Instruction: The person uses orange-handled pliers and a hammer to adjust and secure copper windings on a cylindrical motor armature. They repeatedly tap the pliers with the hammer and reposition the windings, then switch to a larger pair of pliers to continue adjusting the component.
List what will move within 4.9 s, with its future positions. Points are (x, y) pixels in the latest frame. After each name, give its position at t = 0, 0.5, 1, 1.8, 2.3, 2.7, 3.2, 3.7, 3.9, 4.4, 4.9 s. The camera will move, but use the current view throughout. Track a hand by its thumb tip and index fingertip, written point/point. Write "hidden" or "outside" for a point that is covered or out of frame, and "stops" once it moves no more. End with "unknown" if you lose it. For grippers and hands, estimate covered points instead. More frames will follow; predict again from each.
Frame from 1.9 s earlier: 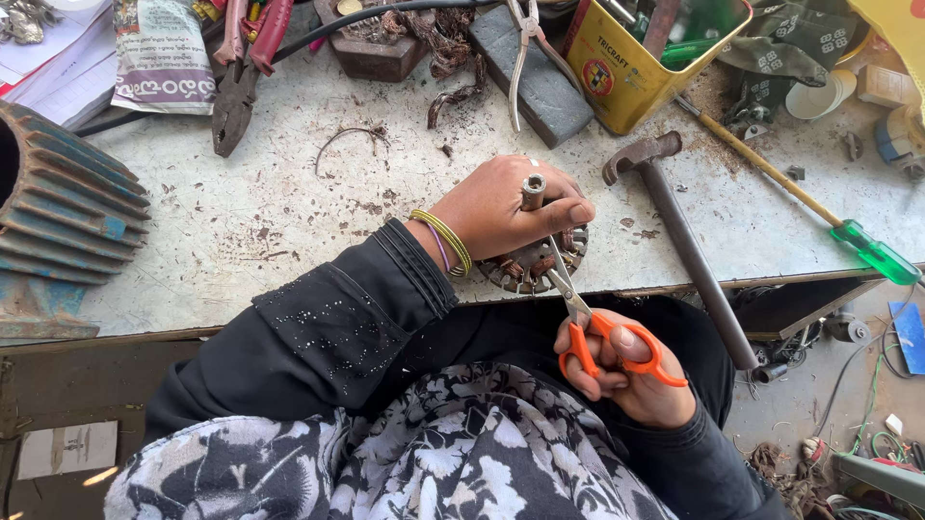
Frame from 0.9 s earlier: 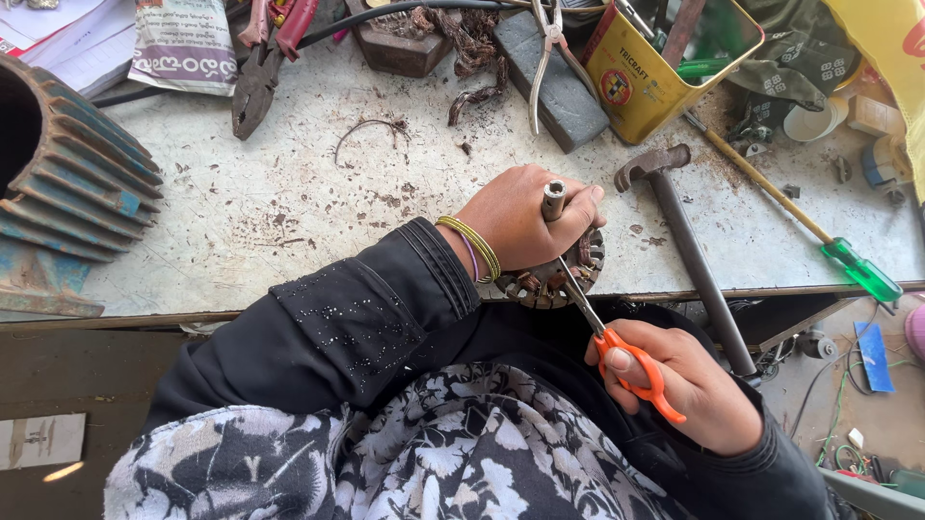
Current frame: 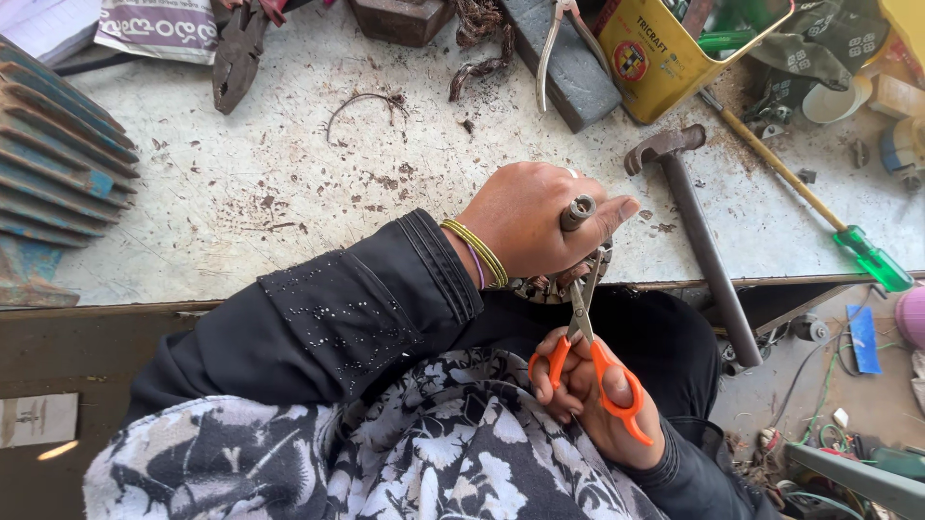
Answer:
orange-handled scissors: (585, 342) (604, 337) (595, 339) (606, 344) (564, 339) (537, 292) (529, 281) (510, 265) (508, 259) (519, 249) (507, 241)
claw hammer: (704, 234) (704, 234) (704, 234) (704, 234) (704, 234) (704, 234) (704, 234) (704, 234) (695, 225) (684, 239) (668, 267)
motor armature with shaft and copper windings: (561, 261) (562, 261) (560, 264) (562, 270) (557, 253) (584, 207) stops
left hand: (627, 212)/(587, 223) (630, 216)/(582, 233) (622, 216)/(586, 234) (607, 217)/(582, 238) (624, 221)/(584, 239) (605, 235)/(601, 79) (558, 373)/(544, 274) (476, 327)/(501, 245) (471, 322)/(500, 238) (522, 299)/(510, 220) (482, 269)/(497, 226)
right hand: (621, 362)/(544, 347) (673, 336)/(575, 359) (639, 348)/(558, 350) (642, 359)/(580, 368) (592, 362)/(528, 347) (548, 291)/(498, 283) (516, 289)/(489, 262) (604, 319)/(623, 289) (679, 291)/(716, 247) (694, 300)/(720, 254) (650, 339)/(693, 287)

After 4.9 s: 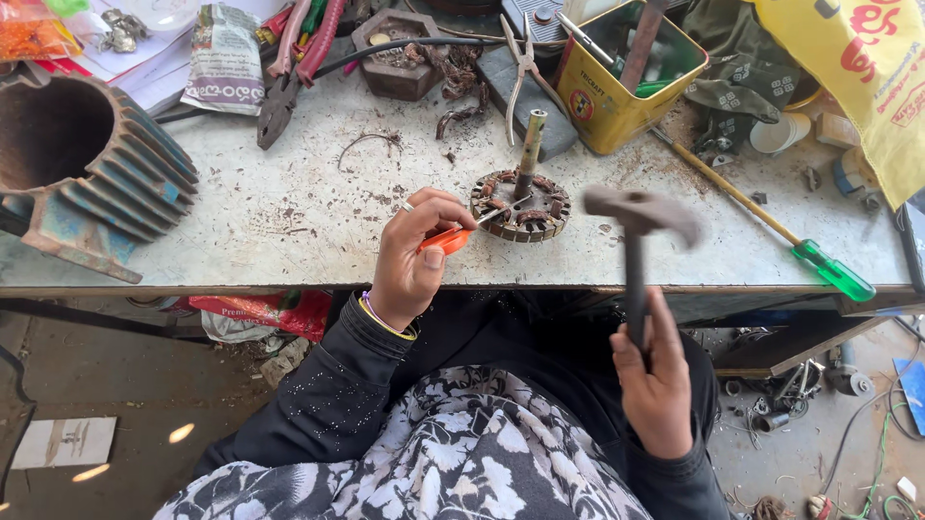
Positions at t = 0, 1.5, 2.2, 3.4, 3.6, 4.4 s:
claw hammer: (634, 277) (570, 270) (633, 297) (625, 297) (571, 273) (568, 270)
left hand: (437, 243)/(464, 226) (422, 233)/(459, 230) (421, 238)/(458, 233) (442, 224)/(454, 188) (444, 216)/(456, 184) (443, 215)/(451, 181)
right hand: (616, 339)/(650, 289) (588, 328)/(600, 282) (603, 343)/(621, 305) (602, 333)/(615, 297) (595, 332)/(602, 284) (593, 331)/(598, 280)

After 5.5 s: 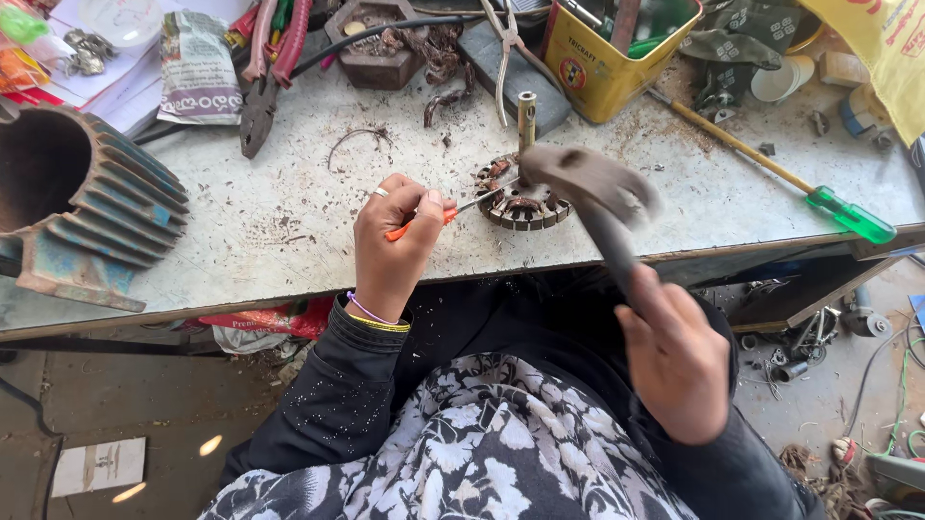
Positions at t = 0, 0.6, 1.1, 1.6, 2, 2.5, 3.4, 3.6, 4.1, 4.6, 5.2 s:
orange-handled scissors: (449, 215) (446, 211) (444, 213) (443, 214) (443, 214) (421, 224) (437, 209) (435, 207) (441, 208) (443, 215) (451, 239)
claw hammer: (617, 254) (563, 232) (567, 232) (580, 232) (561, 227) (552, 229) (598, 252) (548, 231) (599, 249) (599, 249) (607, 255)
left hand: (433, 194)/(437, 212) (426, 187)/(441, 199) (424, 190)/(439, 203) (424, 196)/(439, 206) (424, 190)/(437, 203) (450, 213)/(437, 208) (438, 215)/(421, 202) (440, 219)/(419, 205) (446, 220)/(437, 201) (425, 209)/(433, 206) (452, 259)/(459, 229)
right hand: (616, 307)/(621, 257) (599, 299)/(595, 244) (604, 298)/(605, 239) (616, 306)/(617, 244) (598, 294)/(592, 233) (575, 291)/(569, 237) (604, 302)/(614, 254) (579, 296)/(576, 242) (611, 303)/(623, 253) (607, 300)/(621, 254) (612, 307)/(626, 259)

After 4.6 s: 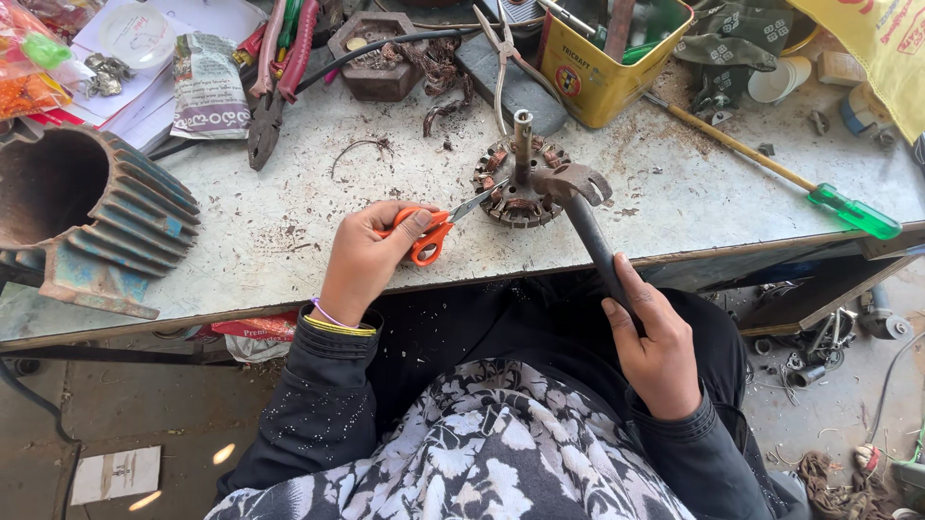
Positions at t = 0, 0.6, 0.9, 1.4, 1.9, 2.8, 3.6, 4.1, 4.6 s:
orange-handled scissors: (444, 221) (451, 244) (458, 235) (451, 235) (457, 247) (552, 284) (535, 293) stops
claw hammer: (598, 251) (607, 257) (606, 256) (603, 263) (647, 237) (675, 224) stops
motor armature with shaft and copper windings: (522, 178) (522, 178) (522, 178) (522, 178) (522, 178) (522, 178) (544, 187) stops
left hand: (426, 216)/(434, 213) (452, 264)/(458, 234) (450, 264)/(465, 240) (446, 241)/(445, 225) (460, 264)/(460, 234) (573, 352)/(566, 279) (563, 225)/(575, 131) (552, 238)/(562, 156) (551, 239)/(563, 155)
right hand: (607, 302)/(620, 256) (613, 309)/(626, 261) (613, 309)/(626, 261) (606, 312)/(623, 267) (646, 298)/(660, 248) (584, 306)/(570, 269) (538, 313)/(520, 299) (542, 321)/(515, 312) (552, 316)/(514, 307)

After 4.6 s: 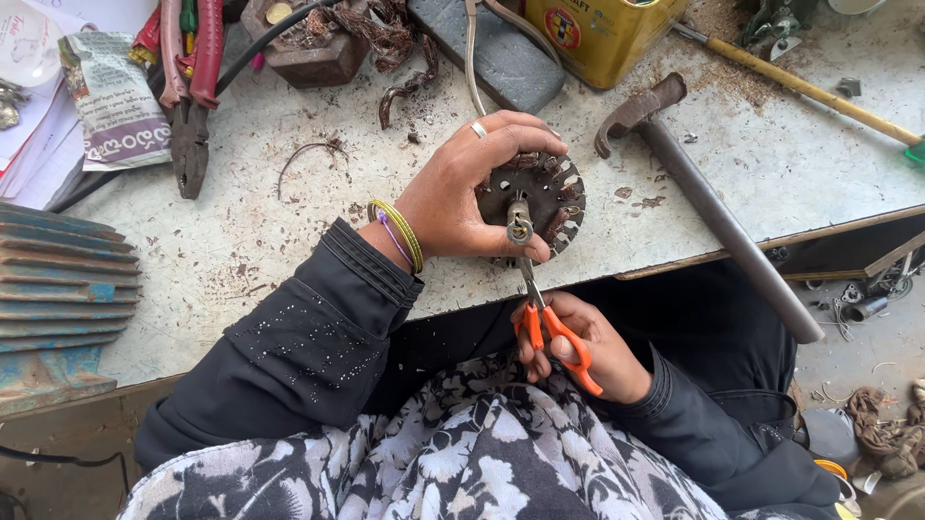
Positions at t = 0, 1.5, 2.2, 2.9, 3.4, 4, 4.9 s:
orange-handled scissors: (539, 312) (547, 303) (549, 313) (547, 329) (540, 316) (544, 322) (552, 327)
left hand: (548, 261)/(557, 148) (559, 252)/(561, 149) (554, 258)/(564, 163) (538, 255)/(556, 159) (537, 258)/(557, 164) (542, 271)/(564, 171) (550, 253)/(561, 164)
right hand: (558, 342)/(516, 317) (532, 333)/(547, 304) (546, 345)/(538, 322) (546, 358)/(540, 341) (543, 343)/(526, 327) (548, 354)/(525, 330) (553, 357)/(540, 340)

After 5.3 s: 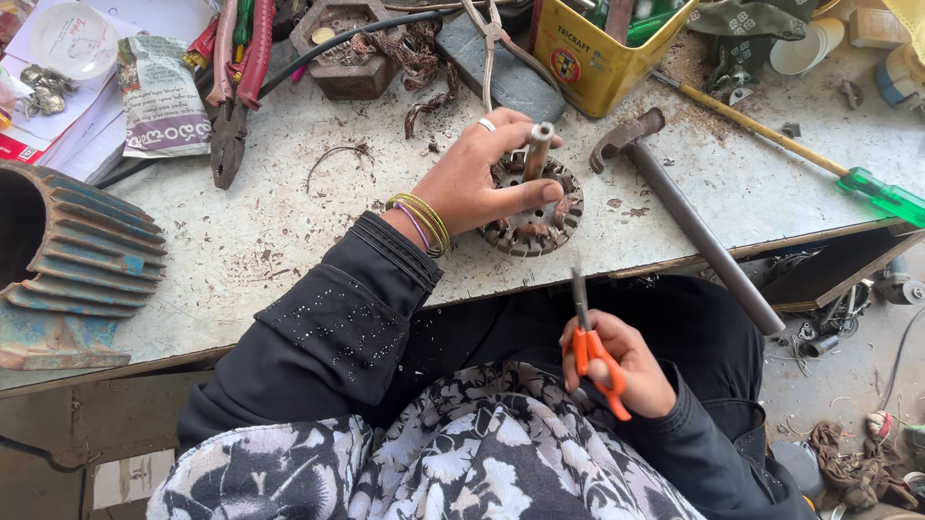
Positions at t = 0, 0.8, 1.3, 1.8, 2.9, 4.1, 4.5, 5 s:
orange-handled scissors: (587, 338) (581, 315) (589, 297) (595, 291) (575, 297) (577, 299) (579, 299) (575, 308)
motor armature with shaft and copper windings: (532, 199) (534, 213) (535, 213) (536, 213) (534, 214) (530, 219) stops
left hand: (558, 198)/(552, 146) (558, 230)/(566, 177) (559, 231)/(565, 179) (557, 233)/(567, 181) (568, 230)/(565, 183) (562, 217)/(560, 189) (560, 197)/(559, 179) (565, 204)/(562, 183)
right hand: (589, 367)/(566, 341) (568, 350)/(592, 309) (578, 335)/(599, 292) (592, 332)/(601, 279) (563, 331)/(579, 296) (566, 337)/(574, 300) (576, 332)/(574, 302) (562, 344)/(563, 309)

